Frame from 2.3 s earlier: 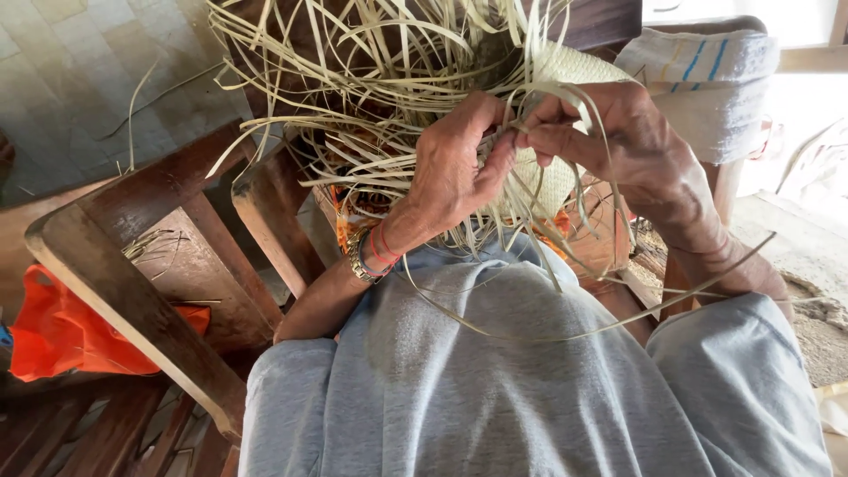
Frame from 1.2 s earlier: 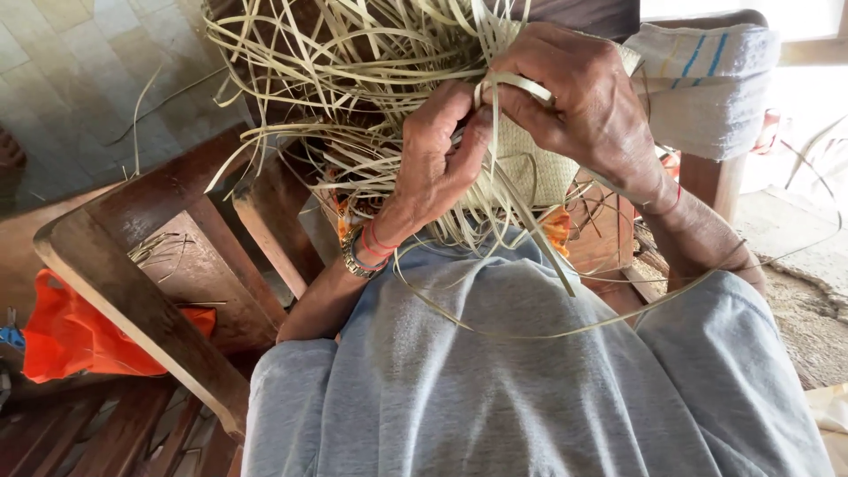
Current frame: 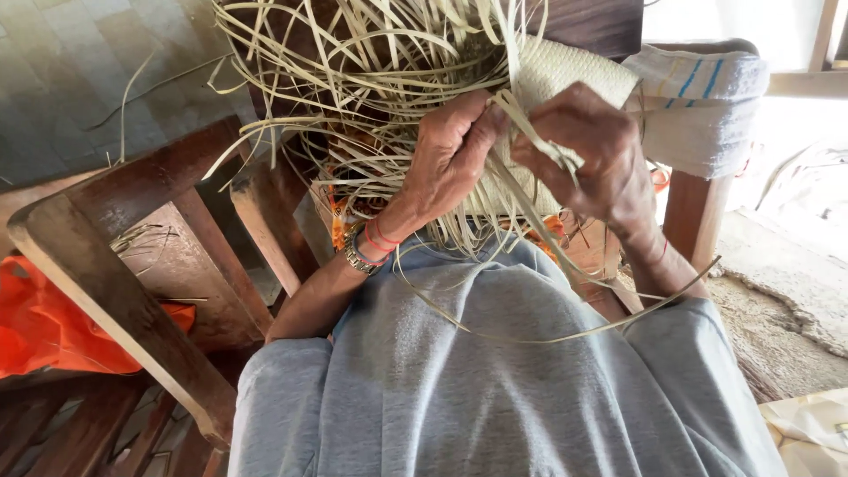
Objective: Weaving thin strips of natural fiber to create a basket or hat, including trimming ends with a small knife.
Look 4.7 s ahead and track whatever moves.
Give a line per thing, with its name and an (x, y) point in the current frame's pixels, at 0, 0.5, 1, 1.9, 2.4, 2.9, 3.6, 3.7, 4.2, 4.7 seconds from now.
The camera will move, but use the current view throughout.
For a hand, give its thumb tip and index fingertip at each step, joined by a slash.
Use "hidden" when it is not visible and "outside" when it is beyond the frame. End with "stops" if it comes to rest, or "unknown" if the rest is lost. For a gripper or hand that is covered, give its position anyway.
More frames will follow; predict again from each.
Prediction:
woven fiber basket with loose strips: (510, 133) (517, 138) (529, 154) (524, 154) (525, 156) (526, 131) (525, 148) (522, 147) (526, 132) (524, 136)
left hand: (495, 113)/(491, 140) (500, 114)/(501, 125) (508, 134)/(518, 130) (513, 130)/(503, 145) (509, 118)/(508, 141) (508, 117)/(491, 151) (510, 105)/(521, 99) (503, 109)/(513, 104) (510, 106)/(504, 121) (502, 108)/(487, 133)
right hand: (513, 150)/(533, 146) (516, 156)/(519, 152) (545, 154)/(541, 164) (546, 118)/(543, 101) (542, 145)/(545, 146) (816, 70)/(682, 123) (537, 112)/(532, 108) (525, 107)/(522, 107) (501, 167)/(513, 159) (563, 67)/(555, 65)

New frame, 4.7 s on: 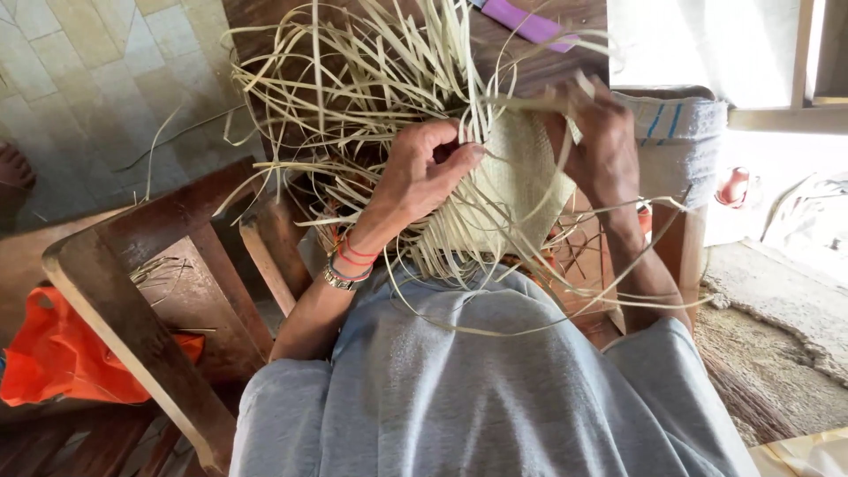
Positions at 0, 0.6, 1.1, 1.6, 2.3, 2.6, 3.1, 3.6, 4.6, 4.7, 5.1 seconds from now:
woven fiber basket with loose strips: (501, 172) (503, 168) (501, 176) (502, 188) (496, 198) (496, 204) (503, 178) (489, 182) (499, 200) (500, 203) (498, 196)
knife with purple handle: (510, 16) (508, 15) (595, 100) (551, 149) (478, 152) (483, 155) (534, 138) (552, 146) (497, 142) (497, 143) (510, 141)
left hand: (480, 148)/(469, 170) (465, 154)/(465, 161) (447, 150)/(455, 148) (483, 147)/(485, 155) (480, 157)/(472, 176) (483, 154)/(477, 175) (478, 152)/(480, 153) (465, 143)/(461, 153) (477, 159)/(480, 154) stops
right hand: (535, 112)/(528, 110) (523, 30)/outside (603, 118)/(608, 109) (542, 156)/(558, 153) (478, 147)/(512, 157) (483, 153)/(517, 166) (543, 146)/(577, 167) (544, 154)/(584, 154) (492, 144)/(529, 155) (496, 145)/(530, 161) (510, 138)/(541, 160)

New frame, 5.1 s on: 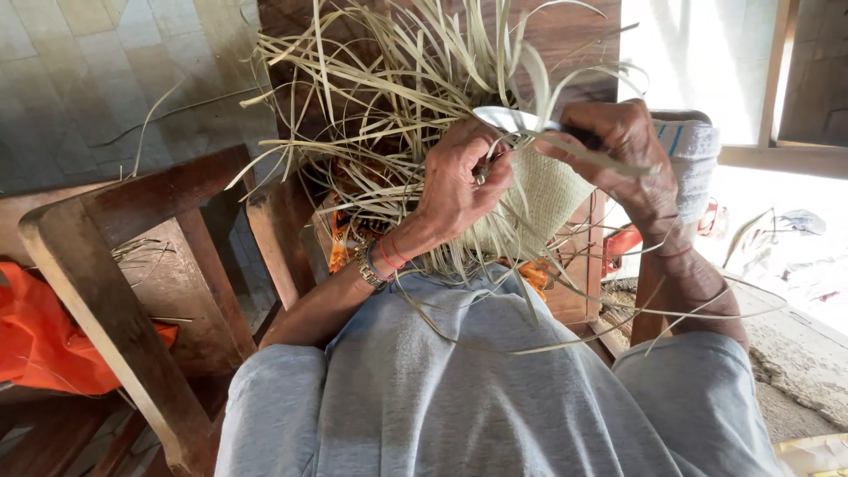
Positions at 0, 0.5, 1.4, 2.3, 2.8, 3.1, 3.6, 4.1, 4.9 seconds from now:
woven fiber basket with loose strips: (519, 188) (512, 173) (500, 172) (494, 185) (484, 179) (487, 183) (511, 164) (521, 159) (521, 188)
knife with purple handle: (550, 129) (771, 84) (528, 49) (542, 44) stops
left hand: (505, 153)/(506, 151) (481, 138)/(475, 153) (459, 152)/(456, 164) (452, 159)/(461, 158) (464, 151)/(472, 153) (475, 156)/(480, 159) (477, 149)/(488, 159) (489, 164)/(503, 175) (489, 178)/(498, 184)
right hand: (538, 132)/(563, 157) (700, 102)/(709, 143) (529, 51)/(556, 31) (481, 159)/(484, 144) (493, 163)/(485, 161) (493, 174)/(485, 166) (495, 186)/(495, 185) (496, 200)/(510, 200) (559, 121)/(548, 138)

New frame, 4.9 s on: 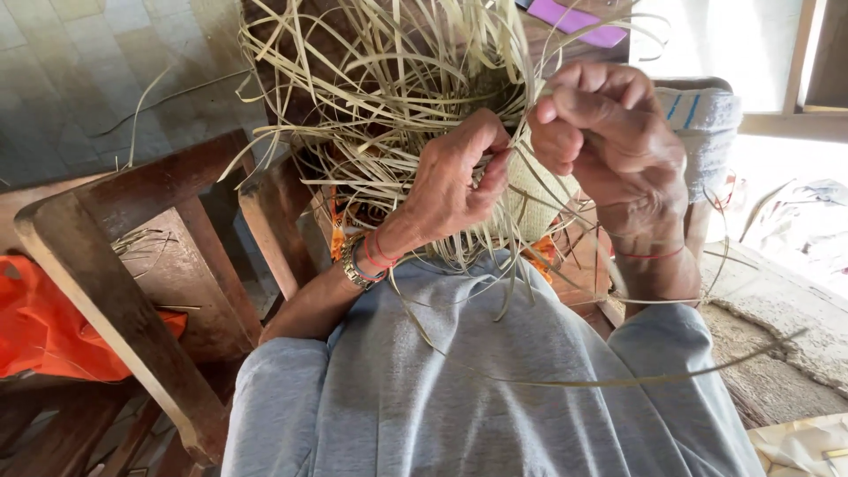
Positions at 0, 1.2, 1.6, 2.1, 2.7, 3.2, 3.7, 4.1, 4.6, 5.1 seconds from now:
woven fiber basket with loose strips: (517, 172) (519, 152) (522, 172) (527, 163) (526, 153) (531, 150) (533, 167) (525, 153) (518, 161) (513, 155)
left hand: (484, 161)/(493, 168) (499, 131)/(501, 142) (513, 142)/(512, 142) (507, 142)/(492, 153) (503, 122)/(506, 135) (507, 132)/(514, 135) (521, 145)/(523, 151) (494, 132)/(502, 136) (492, 132)/(500, 134) (491, 115)/(494, 125)
right hand: (557, 97)/(544, 117) (509, 174)/(511, 178) (534, 134)/(526, 144) (653, 61)/(600, 64) (523, 160)/(518, 156) (531, 159)/(521, 168) (547, 130)/(546, 149) (639, 99)/(631, 117) (514, 125)/(526, 113) (517, 163)/(517, 160)

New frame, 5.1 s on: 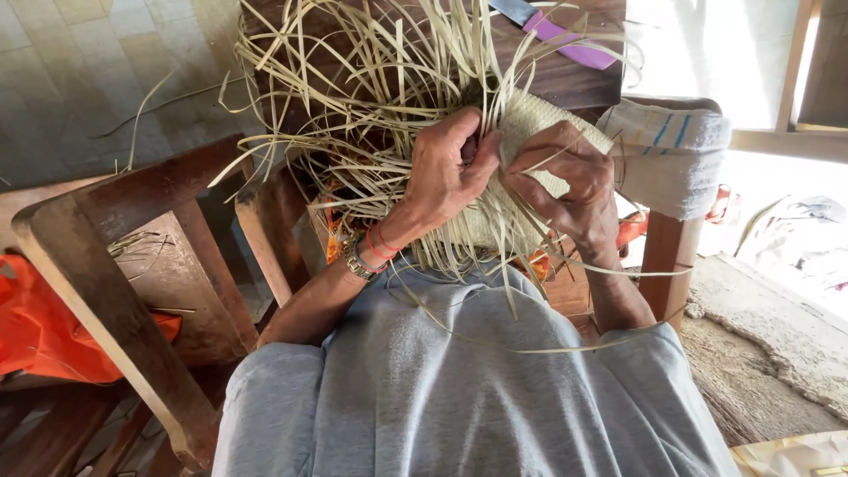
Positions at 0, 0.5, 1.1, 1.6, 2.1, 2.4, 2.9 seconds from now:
woven fiber basket with loose strips: (506, 170) (506, 168) (499, 186) (512, 170) (510, 179) stops
right hand: (509, 179)/(509, 175) (595, 153)/(578, 164) (490, 149)/(504, 139) (481, 335)/(492, 327) (440, 349)/(431, 345) (437, 345)/(428, 341) (433, 341)/(428, 336)

